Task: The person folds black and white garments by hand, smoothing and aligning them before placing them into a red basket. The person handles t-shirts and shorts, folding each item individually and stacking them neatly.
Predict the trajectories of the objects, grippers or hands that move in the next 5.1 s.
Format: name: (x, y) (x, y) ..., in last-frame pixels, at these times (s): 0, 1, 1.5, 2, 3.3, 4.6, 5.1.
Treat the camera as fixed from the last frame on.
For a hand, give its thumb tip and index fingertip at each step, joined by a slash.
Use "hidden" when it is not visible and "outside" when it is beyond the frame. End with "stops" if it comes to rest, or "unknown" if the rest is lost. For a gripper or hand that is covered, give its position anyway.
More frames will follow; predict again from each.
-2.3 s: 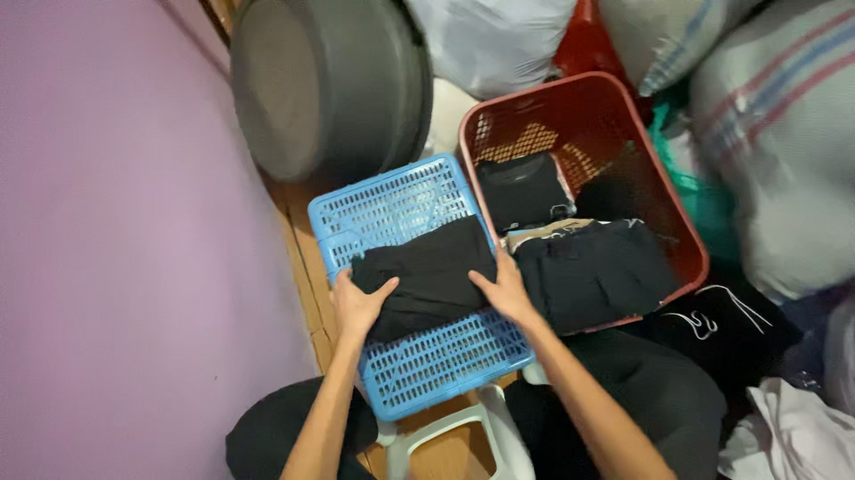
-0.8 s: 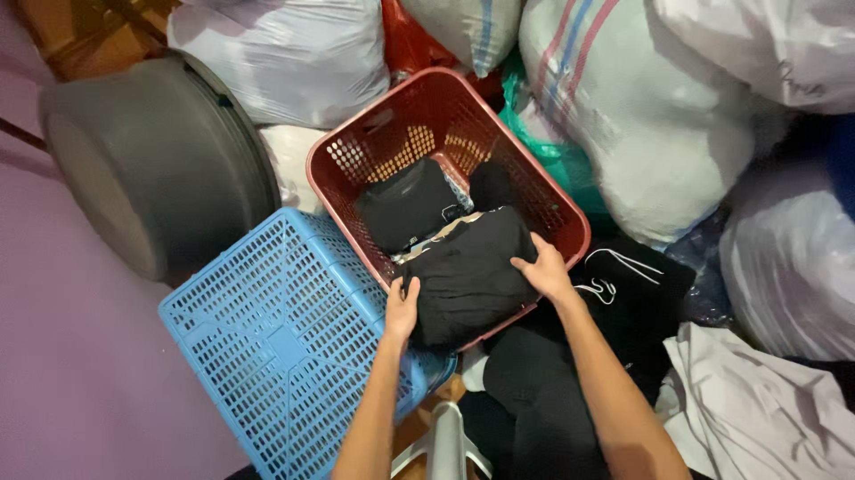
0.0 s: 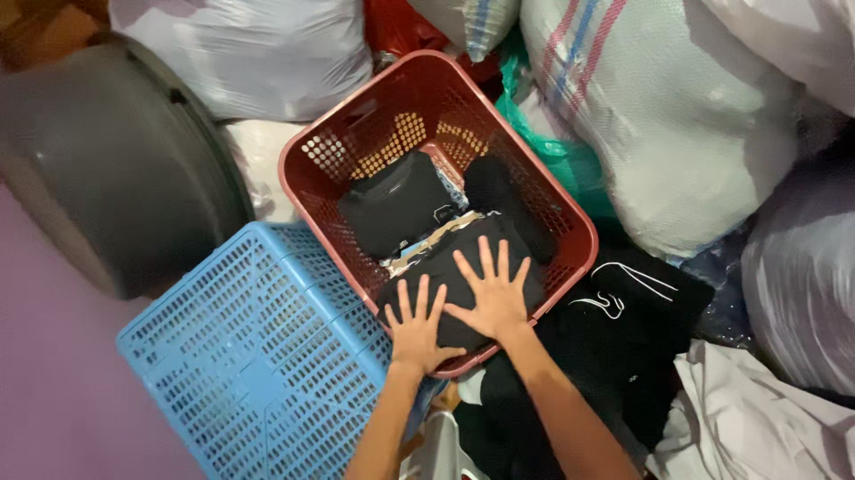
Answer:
folded black garment: (461, 287) (457, 293) (463, 286) (456, 266) stops
white pants: (761, 420) (761, 420) (761, 420) (761, 420) outside (401, 446) (381, 432)
left hand: (461, 356)/(444, 286) (457, 368)/(438, 296) (467, 360)/(439, 294) (576, 404)/(575, 374) outside/(683, 472) outside outside
right hand: (447, 310)/(456, 253) (448, 307)/(458, 253) (451, 307)/(462, 253) (582, 401)/(578, 385) outside (428, 470)/(401, 442) outside/(371, 463)

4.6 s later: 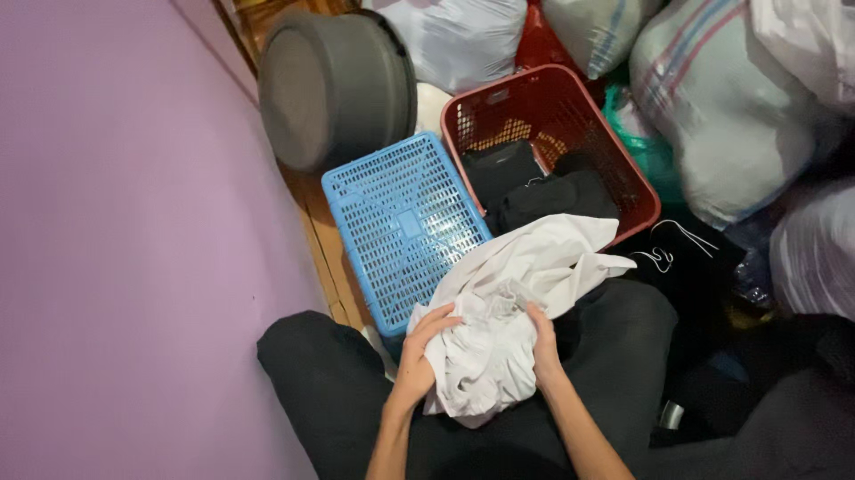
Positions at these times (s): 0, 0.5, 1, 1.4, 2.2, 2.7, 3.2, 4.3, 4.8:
white pants: (501, 309) (491, 301) (475, 315) (481, 312) (473, 320) (459, 349) (474, 318) (446, 306) (452, 304)
left hand: (453, 342)/(462, 317) (460, 347)/(421, 314) (386, 334)/(394, 322) (417, 352)/(402, 316) (387, 318)/(384, 316) (428, 322)/(429, 303) (381, 309)/(413, 301) (343, 279)/(349, 294) (373, 290)/(356, 266)
right hand: (532, 307)/(507, 299) (498, 322)/(478, 312) (503, 306)/(515, 287) (508, 293)/(502, 306) (484, 317)/(492, 304) (431, 350)/(426, 312) (448, 300)/(457, 282) (481, 281)/(477, 288) (472, 253)/(478, 235)

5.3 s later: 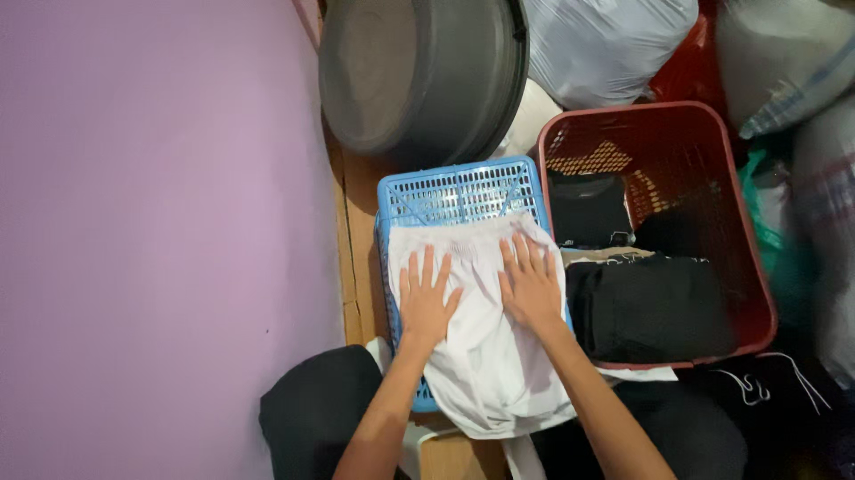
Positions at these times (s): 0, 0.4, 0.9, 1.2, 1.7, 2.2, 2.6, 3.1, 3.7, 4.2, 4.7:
white pants: (481, 327) (489, 283) (496, 278) (494, 271) (495, 280) (492, 293) (499, 295) (492, 295) (487, 289) (487, 291) (487, 297)
left hand: (461, 290)/(447, 255) (453, 222)/(440, 191) (487, 346)/(480, 324) (536, 415)/(532, 410) (547, 409)/(541, 393) (524, 401)/(499, 384) (475, 402)/(452, 391) (509, 392)/(468, 367) (493, 375)/(480, 372) (513, 390)/(499, 391) (520, 396)/(480, 362)
right hand: (502, 277)/(507, 241) (498, 215)/(505, 180) (560, 399)/(586, 360) (567, 377)/(587, 349) (578, 375)/(579, 371) (577, 388)/(564, 374) (577, 391)/(585, 363) (575, 393)/(576, 375) (558, 395)/(586, 377) (549, 378)/(576, 365) (572, 392)/(563, 382)

